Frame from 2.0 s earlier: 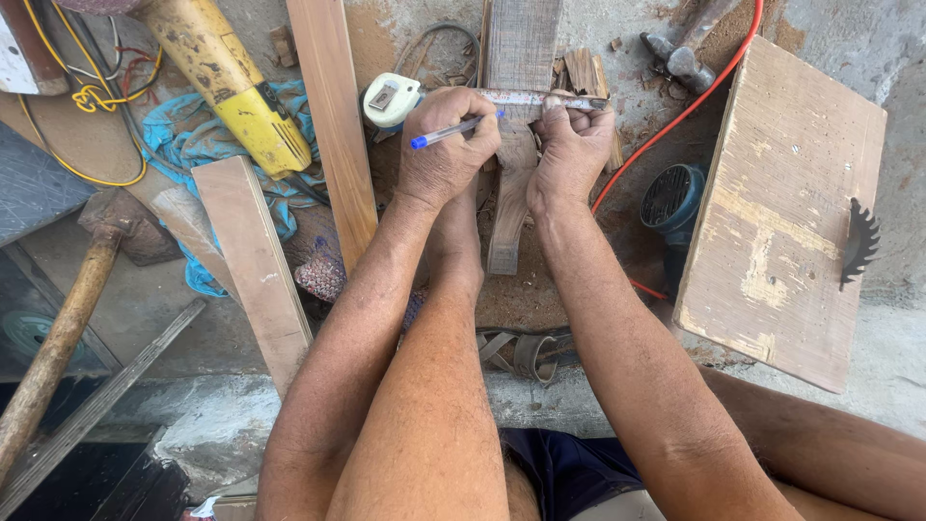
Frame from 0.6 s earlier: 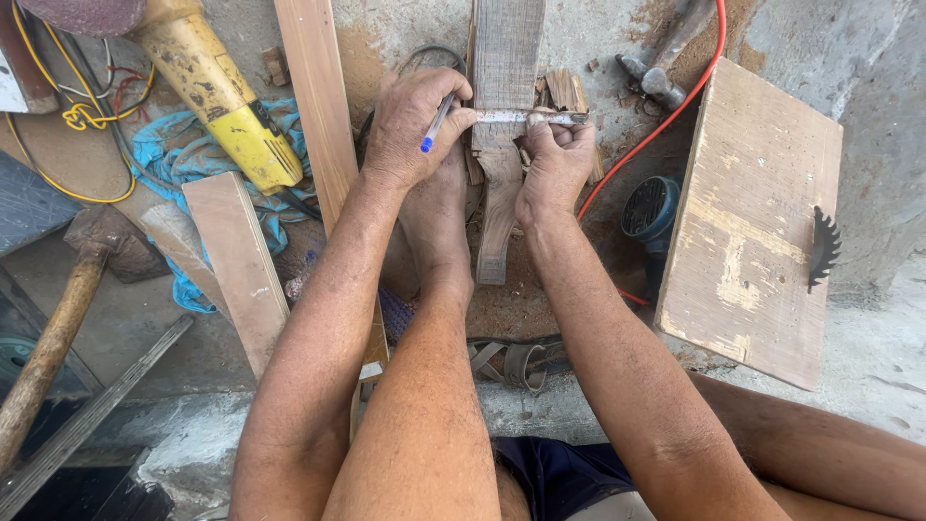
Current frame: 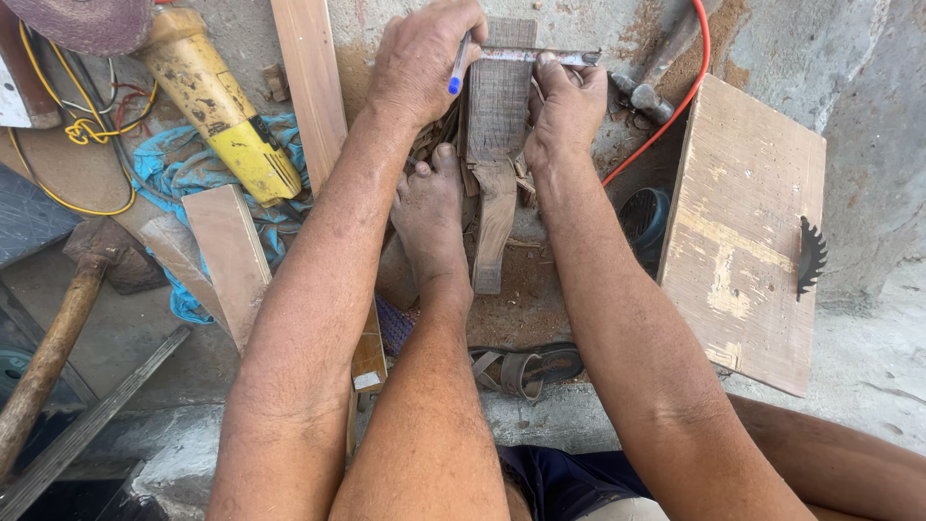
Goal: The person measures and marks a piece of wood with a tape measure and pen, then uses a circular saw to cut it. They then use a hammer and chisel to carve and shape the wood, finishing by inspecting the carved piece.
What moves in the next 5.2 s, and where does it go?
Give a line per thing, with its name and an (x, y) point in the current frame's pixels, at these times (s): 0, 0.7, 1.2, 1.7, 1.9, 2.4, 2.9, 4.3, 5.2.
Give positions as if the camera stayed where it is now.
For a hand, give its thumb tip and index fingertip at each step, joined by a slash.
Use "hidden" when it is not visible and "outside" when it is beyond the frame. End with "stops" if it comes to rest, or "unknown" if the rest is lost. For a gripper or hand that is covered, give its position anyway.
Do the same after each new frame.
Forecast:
blue-capped ballpoint pen: (460, 62) (455, 60) (466, 52) (465, 51) (464, 55) (467, 54) (452, 70) (469, 87) (470, 83)
left hand: (483, 51)/(472, 44) (479, 38)/(472, 36) (490, 36)/(478, 19) (490, 35)/(475, 18) (491, 39)/(474, 20) (492, 39)/(476, 20) (496, 32)/outside (499, 67)/(494, 56) (498, 61)/(493, 57)

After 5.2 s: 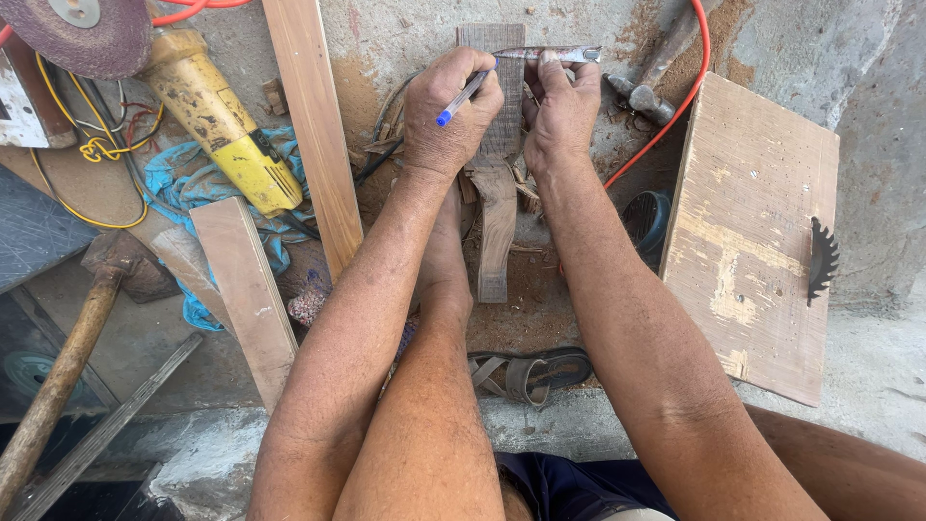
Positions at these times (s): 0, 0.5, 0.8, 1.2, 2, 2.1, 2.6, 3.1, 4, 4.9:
blue-capped ballpoint pen: (464, 94) (462, 94) (461, 90) (461, 82) (457, 81) (456, 82) (452, 79) (425, 91) (286, 227) (318, 240)
white and blue tape measure: (515, 54) (515, 54) (514, 53) (514, 54) (515, 54) (514, 54) (514, 52) (448, 85) (352, 222) hidden
long varnished wooden plank: (315, 137) (315, 137) (315, 137) (315, 137) (315, 137) (315, 137) (315, 137) (315, 137) (315, 137) (317, 166)
left hand: (491, 72)/(486, 68) (491, 75)/(486, 69) (490, 73)/(485, 67) (489, 72)/(486, 68) (489, 69)/(483, 69) (489, 68)/(483, 66) (488, 68)/(480, 70) (453, 87)/(439, 48) (347, 165)/(348, 162) (359, 231)/(301, 203)
right hand: (548, 56)/(554, 59) (548, 55)/(552, 56) (548, 55)/(552, 56) (548, 56)/(553, 57) (547, 55)/(552, 56) (546, 55)/(551, 56) (546, 54)/(553, 55) (547, 55)/(552, 55) (539, 130)/(556, 108) (465, 210)/(516, 155)

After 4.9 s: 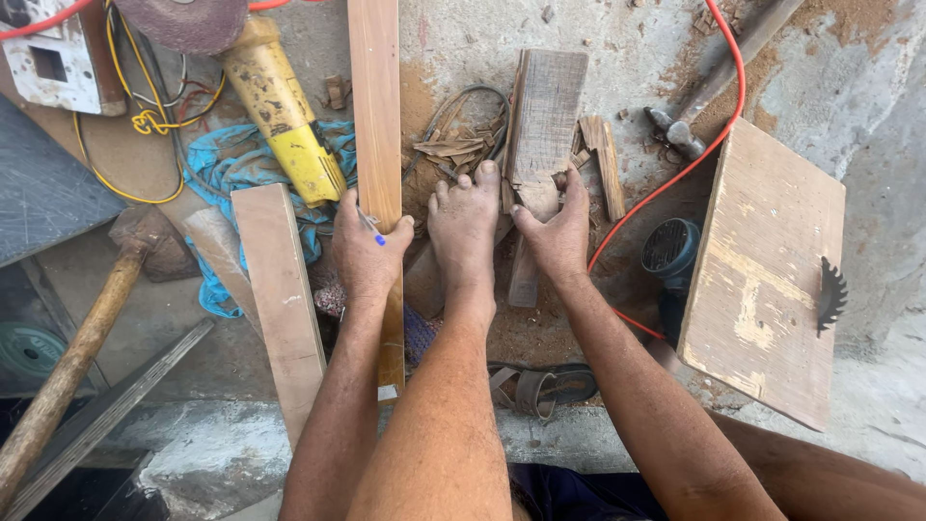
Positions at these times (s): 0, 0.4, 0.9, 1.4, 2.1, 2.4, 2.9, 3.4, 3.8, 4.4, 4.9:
blue-capped ballpoint pen: (369, 226) (330, 129) outside (181, 22) (455, 137) (459, 134) (462, 131) (461, 128) (460, 136) (438, 151) (437, 152)
long varnished wooden plank: (378, 152) (375, 112) (393, 63) (340, 55) (486, 115) (491, 113) (492, 110) (491, 109) (491, 112) (464, 108) (467, 120)
grey partly carved wood piece: (540, 159) (534, 165) (535, 179) (532, 175) (535, 169) (534, 167) stops
left hand: (410, 220)/(355, 187) (416, 132)/(354, 81) outside outside (495, 119)/(483, 97) (500, 120)/(483, 96) (500, 118)/(483, 97) (500, 120)/(484, 97) (499, 121)/(485, 97) (476, 130)/(457, 105) (473, 131)/(456, 108)
right hand: (515, 211)/(570, 162) (520, 219)/(566, 170) (527, 233)/(576, 181) (534, 232)/(571, 182) (534, 220)/(569, 180) (534, 217)/(572, 178) (534, 213)/(570, 180) (537, 189)/(567, 153) stops

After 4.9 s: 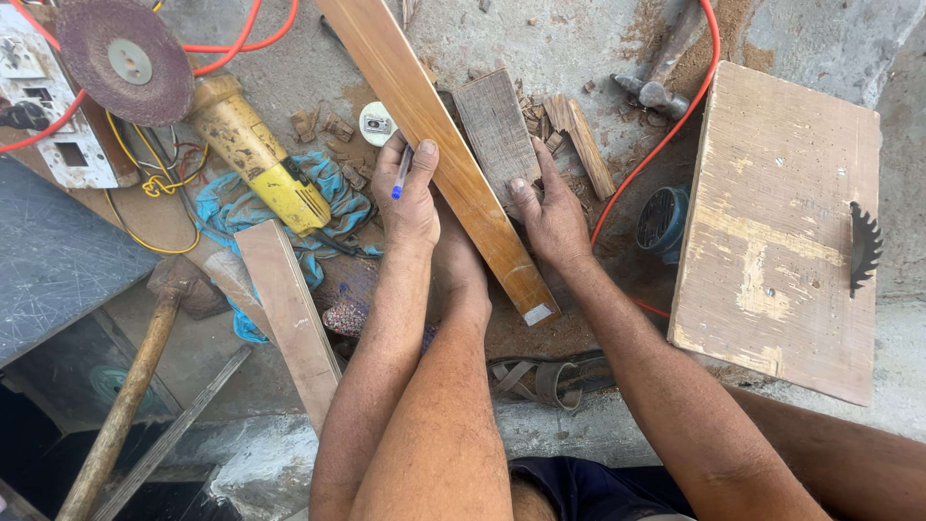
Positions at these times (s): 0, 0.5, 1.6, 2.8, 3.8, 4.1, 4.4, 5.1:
blue-capped ballpoint pen: (402, 171) (403, 174) (414, 160) (426, 137) (419, 150) (418, 156) (409, 156) (304, 40)
long varnished wooden plank: (428, 133) (423, 139) (445, 129) (461, 124) (451, 128) (446, 134) (436, 140) (370, 100)
left hand: (428, 145)/(416, 123) (426, 147)/(416, 125) (438, 133)/(425, 112) (454, 115)/(441, 95) (443, 126)/(434, 104) (441, 132)/(428, 114) (431, 137)/(418, 119) (322, 26)/(317, 18)

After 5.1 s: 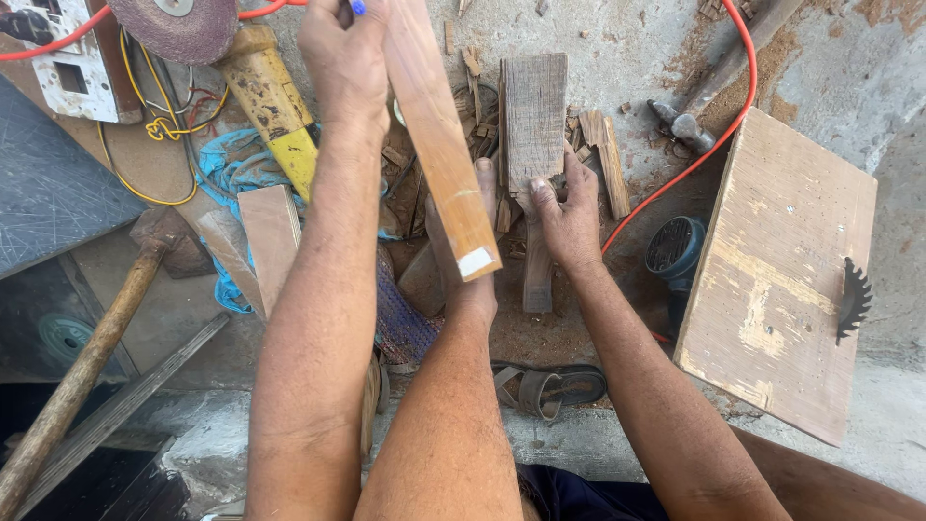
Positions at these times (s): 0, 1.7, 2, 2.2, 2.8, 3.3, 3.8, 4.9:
blue-capped ballpoint pen: (356, 6) (289, 89) outside (429, 45) (339, 41) (345, 89) (438, 126) (434, 126)
long varnished wooden plank: (420, 80) (349, 103) (435, 61) (497, 73) (394, 74) (363, 91) stops
left hand: outside (320, 65)/(306, 32) outside (453, 15)/outside (361, 18)/outside (347, 79)/(315, 54) (425, 106)/(427, 77) (420, 123)/(431, 80)

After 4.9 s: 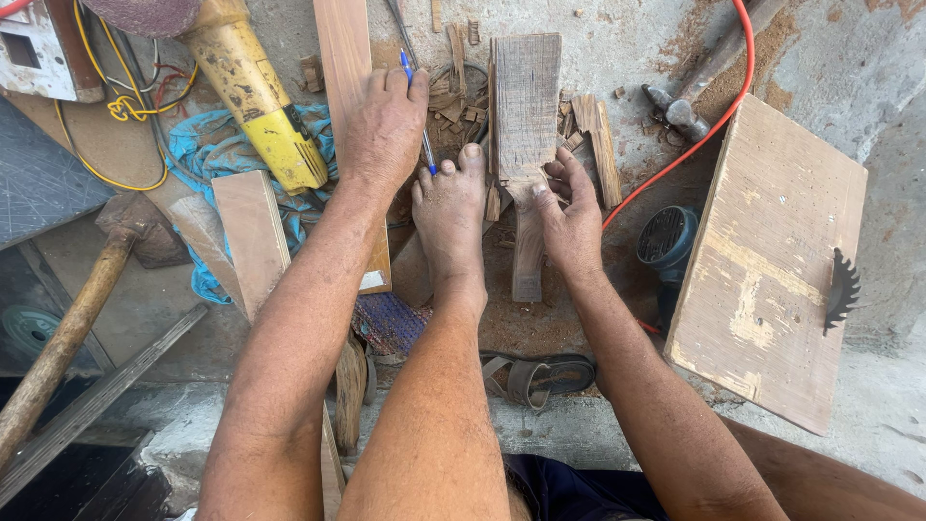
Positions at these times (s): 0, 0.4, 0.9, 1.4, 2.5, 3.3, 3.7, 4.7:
blue-capped ballpoint pen: (420, 116) (412, 86) (375, 81) (235, 204) (352, 182) (446, 236) (455, 225) (487, 161)
white and blue tape measure: hidden (417, 85) (378, 67) (246, 149) (383, 170) (453, 212) (469, 207) (508, 148)
left hand: (405, 112)/(417, 67) (399, 91)/(408, 33) (412, 91)/(344, 13) (313, 158)/(140, 131) (388, 176)/(329, 113) (466, 225)/(454, 189) (484, 218)/(477, 198) (497, 154)/(481, 147)
right hand: (538, 188)/(564, 150) (538, 189)/(564, 150) (555, 184)/(581, 143) (492, 215)/(498, 174) (474, 253)/(471, 224) (471, 234)/(475, 211) (514, 215)/(524, 217) (548, 151)/(555, 144)

